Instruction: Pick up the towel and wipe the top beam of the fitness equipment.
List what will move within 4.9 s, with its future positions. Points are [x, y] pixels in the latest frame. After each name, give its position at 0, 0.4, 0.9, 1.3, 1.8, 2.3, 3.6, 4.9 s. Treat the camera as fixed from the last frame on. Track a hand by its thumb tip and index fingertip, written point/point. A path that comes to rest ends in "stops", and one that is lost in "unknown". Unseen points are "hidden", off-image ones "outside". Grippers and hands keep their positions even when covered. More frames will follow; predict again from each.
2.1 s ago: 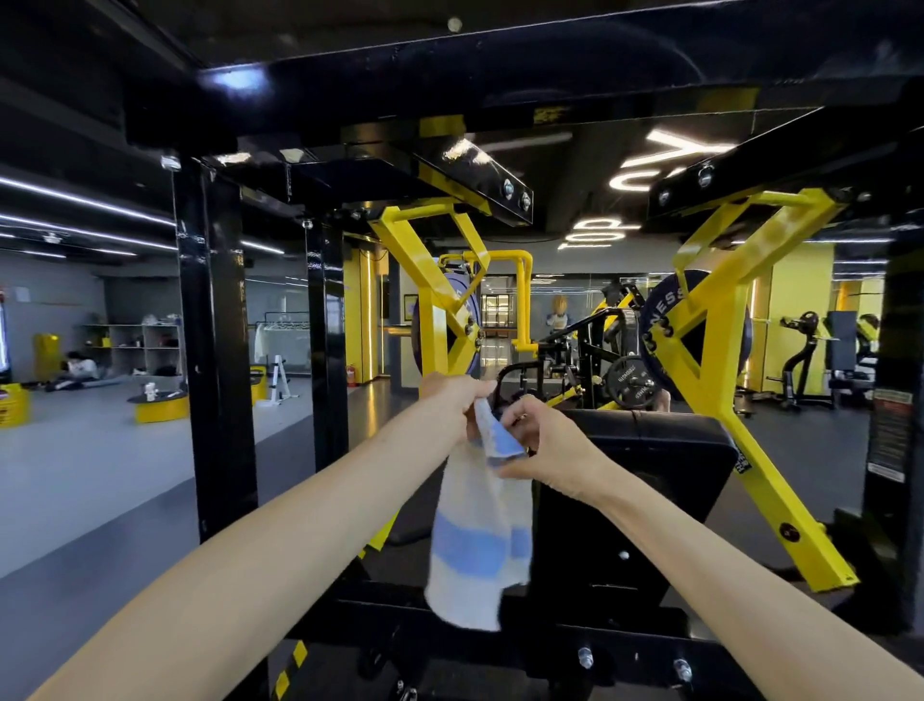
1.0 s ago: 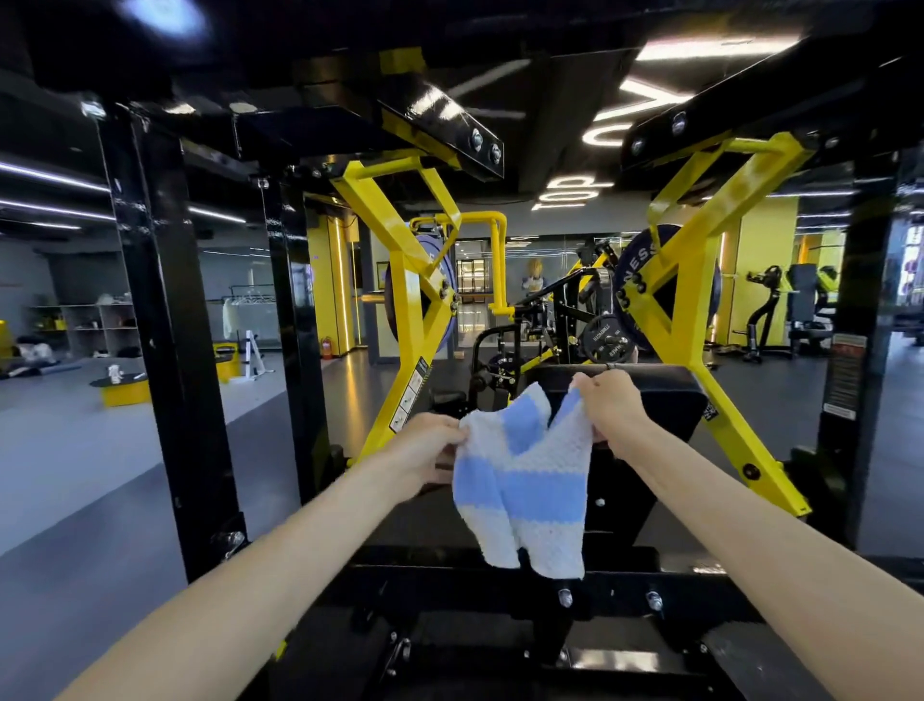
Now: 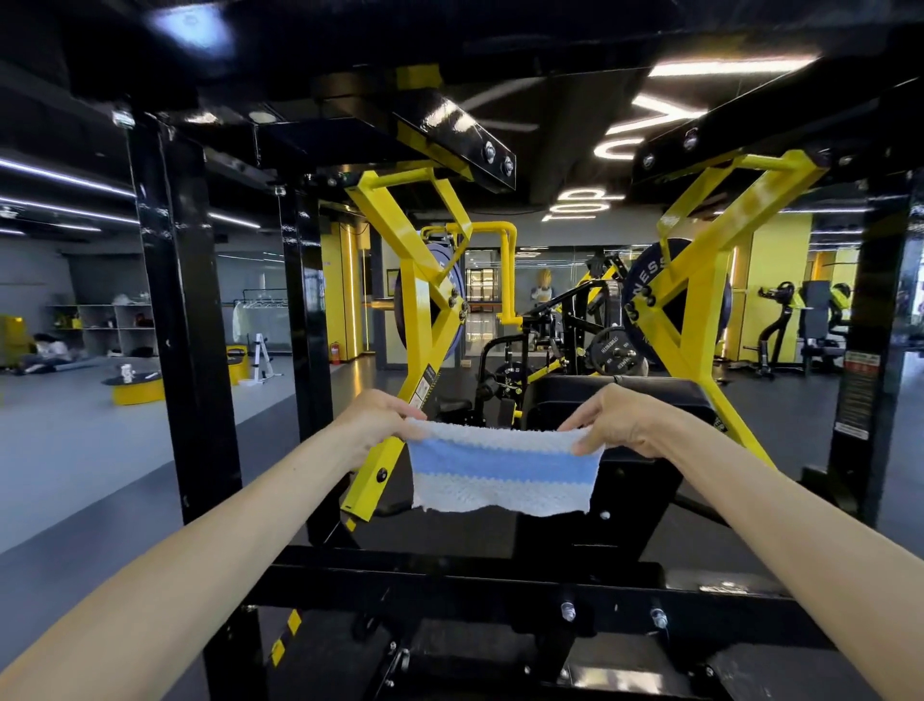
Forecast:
blue and white striped towel: [504, 467] [496, 433] [509, 474] [510, 460] [515, 448] [477, 393] [180, 16] outside
left hand: [421, 432]/[426, 417] [414, 394]/[417, 395] [503, 409]/[505, 414] [480, 388]/[471, 401] [499, 442]/[495, 430] [433, 379]/[441, 373] [158, 23]/[166, 18] [299, 34]/[295, 8]
right hand: [575, 453]/[559, 441] [562, 393]/[557, 403] [511, 418]/[507, 429] [519, 437]/[508, 420] [536, 425]/[528, 408] [530, 374]/[513, 376] [338, 165]/[296, 84] [418, 146]/[405, 58]

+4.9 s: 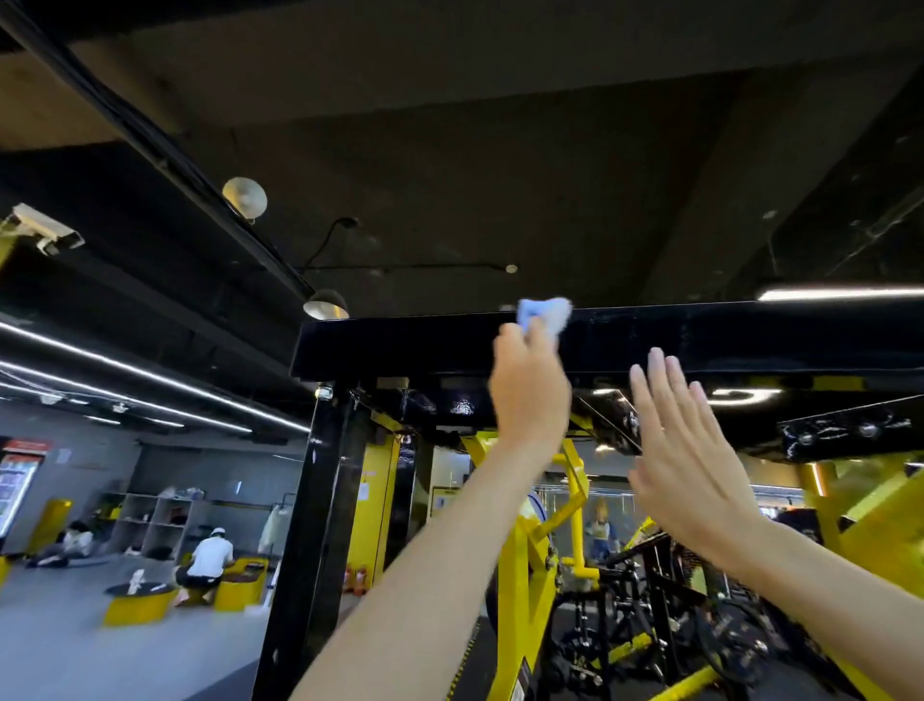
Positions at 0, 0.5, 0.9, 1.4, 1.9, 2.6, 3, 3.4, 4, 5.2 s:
blue and white striped towel: [544, 315] [675, 322] [745, 320] [738, 304] [694, 306] [713, 329] [677, 318] [707, 300] outside outside
left hand: [533, 345]/[529, 324] [631, 357]/[647, 326] [698, 348]/[723, 294] [696, 330]/[707, 290] [667, 337]/[664, 292] [689, 355]/[685, 330] [658, 340]/[654, 323] [701, 339]/[677, 303] outside outside
right hand: [648, 451]/[642, 371] [753, 452]/[771, 367] [802, 449]/[825, 362] [880, 480]/[882, 367] [917, 454]/outside [909, 453]/[916, 344] [891, 459]/[899, 349] outside/[915, 333] outside outside

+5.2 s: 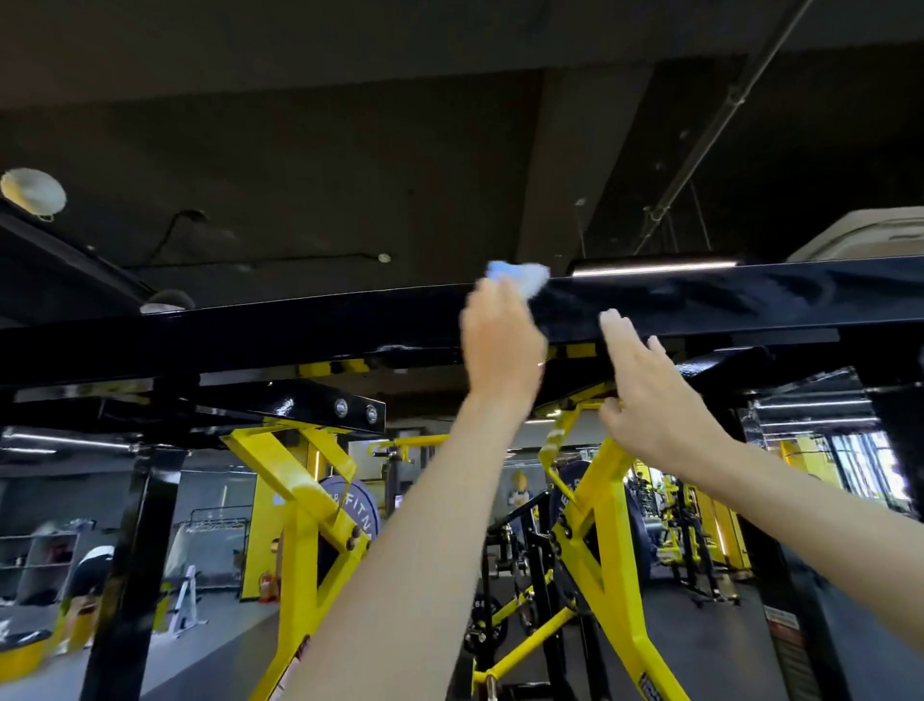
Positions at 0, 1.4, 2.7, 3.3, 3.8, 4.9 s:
blue and white striped towel: [517, 279] [713, 298] [859, 275] outside outside outside
left hand: [505, 321]/[511, 285] [676, 355]/[687, 313] [837, 314]/[825, 276] [918, 298]/[892, 271] outside outside
right hand: [615, 397]/[604, 306] [754, 393]/[740, 295] [895, 386]/[884, 295] outside outside outside

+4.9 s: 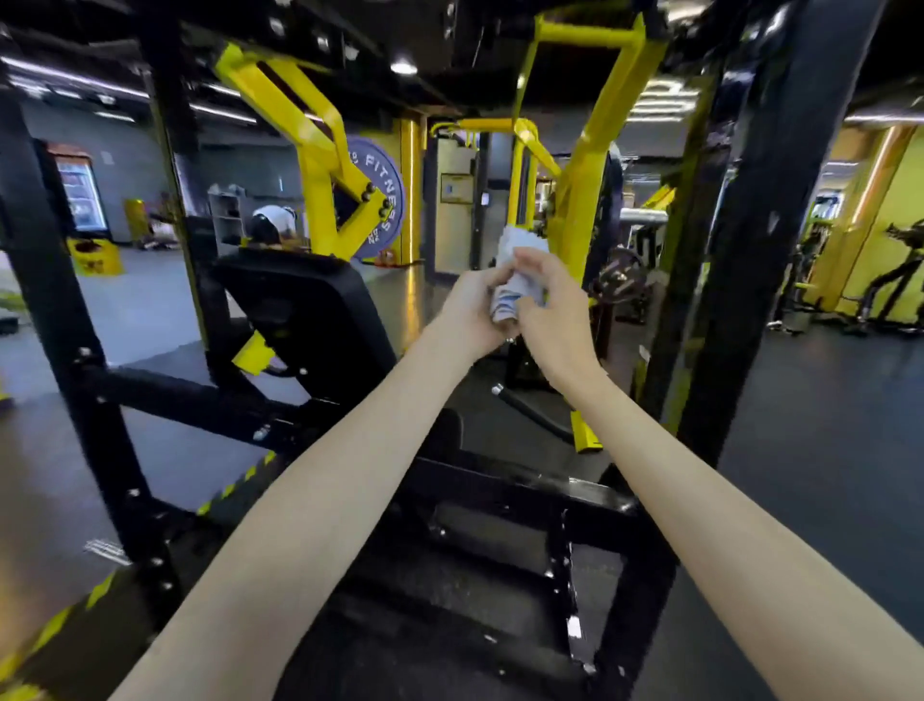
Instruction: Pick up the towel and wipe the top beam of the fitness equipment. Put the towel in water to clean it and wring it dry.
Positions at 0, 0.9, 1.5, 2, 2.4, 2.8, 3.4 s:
blue and white striped towel: [517, 275] [289, 546] [182, 673] outside outside outside outside
left hand: [515, 270]/[533, 274] [280, 538]/[297, 539] [164, 665]/[162, 659] outside outside outside outside
right hand: [531, 315]/[515, 257] [294, 549]/[306, 532] [207, 678]/[203, 682] outside outside outside outside

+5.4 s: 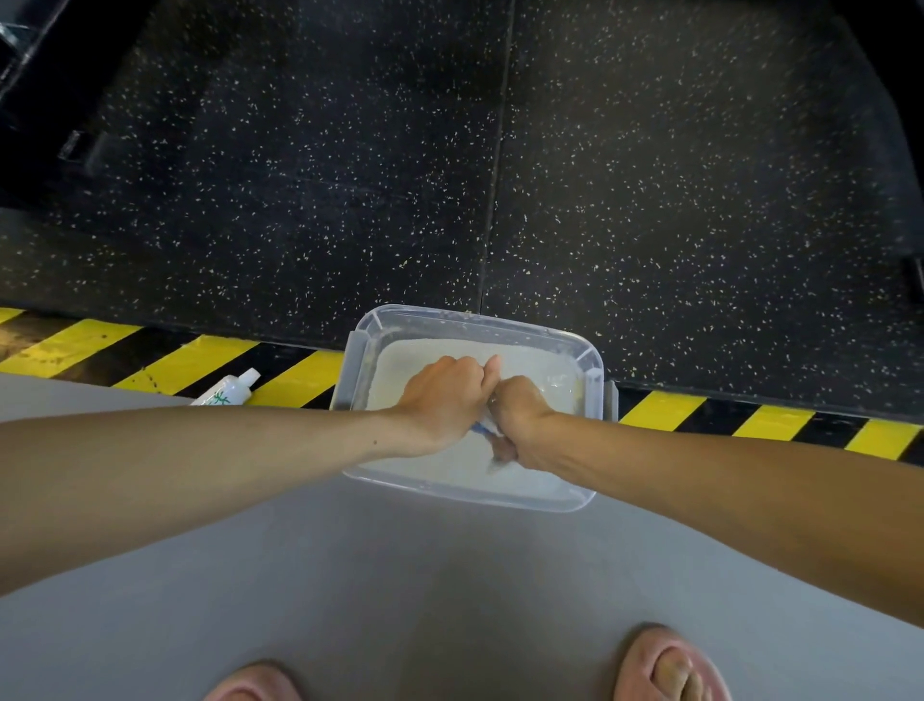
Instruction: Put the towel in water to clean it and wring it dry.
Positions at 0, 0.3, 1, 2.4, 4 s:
blue and white striped towel: [489, 429] [481, 412] [479, 413] [495, 411] [477, 398]
right hand: [507, 396]/[471, 413] [483, 363]/[480, 409] [504, 407]/[469, 378] [478, 405]/[512, 378] [474, 381]/[480, 374]

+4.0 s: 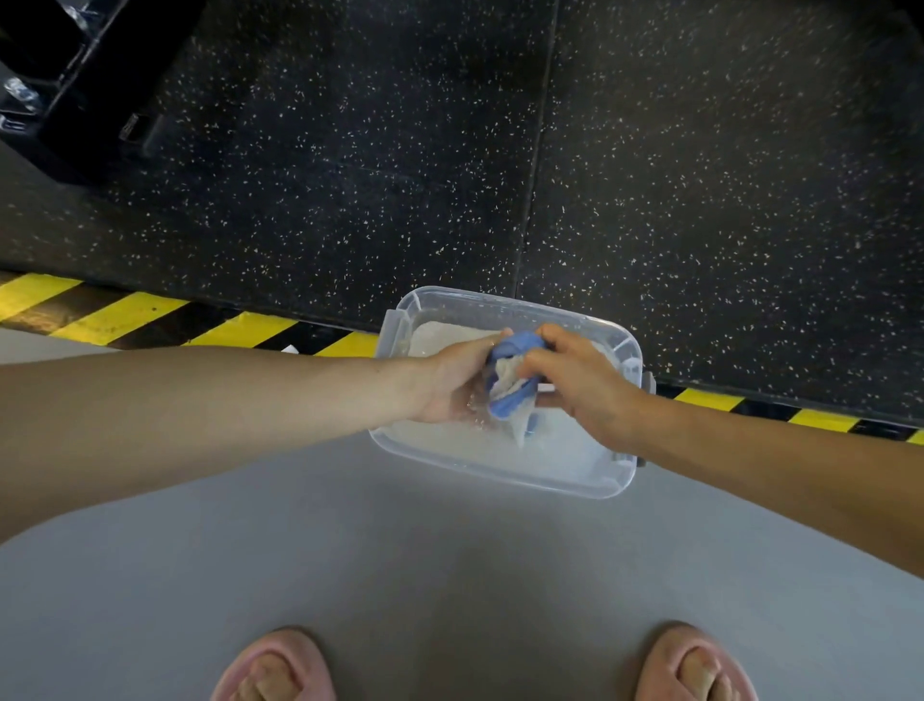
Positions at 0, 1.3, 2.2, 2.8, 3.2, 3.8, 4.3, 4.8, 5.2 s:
blue and white striped towel: [513, 382] [525, 406] [556, 421] [531, 355] [517, 344] [548, 390] [531, 408] [527, 385] hidden
right hand: [510, 365]/[517, 358] [522, 345]/[522, 350] [538, 399]/[530, 396] [564, 377]/[528, 337] [493, 390]/[487, 410] [548, 301]/[496, 366] [512, 449]/[522, 425] [542, 370]/[546, 384] [532, 379]/[527, 383]

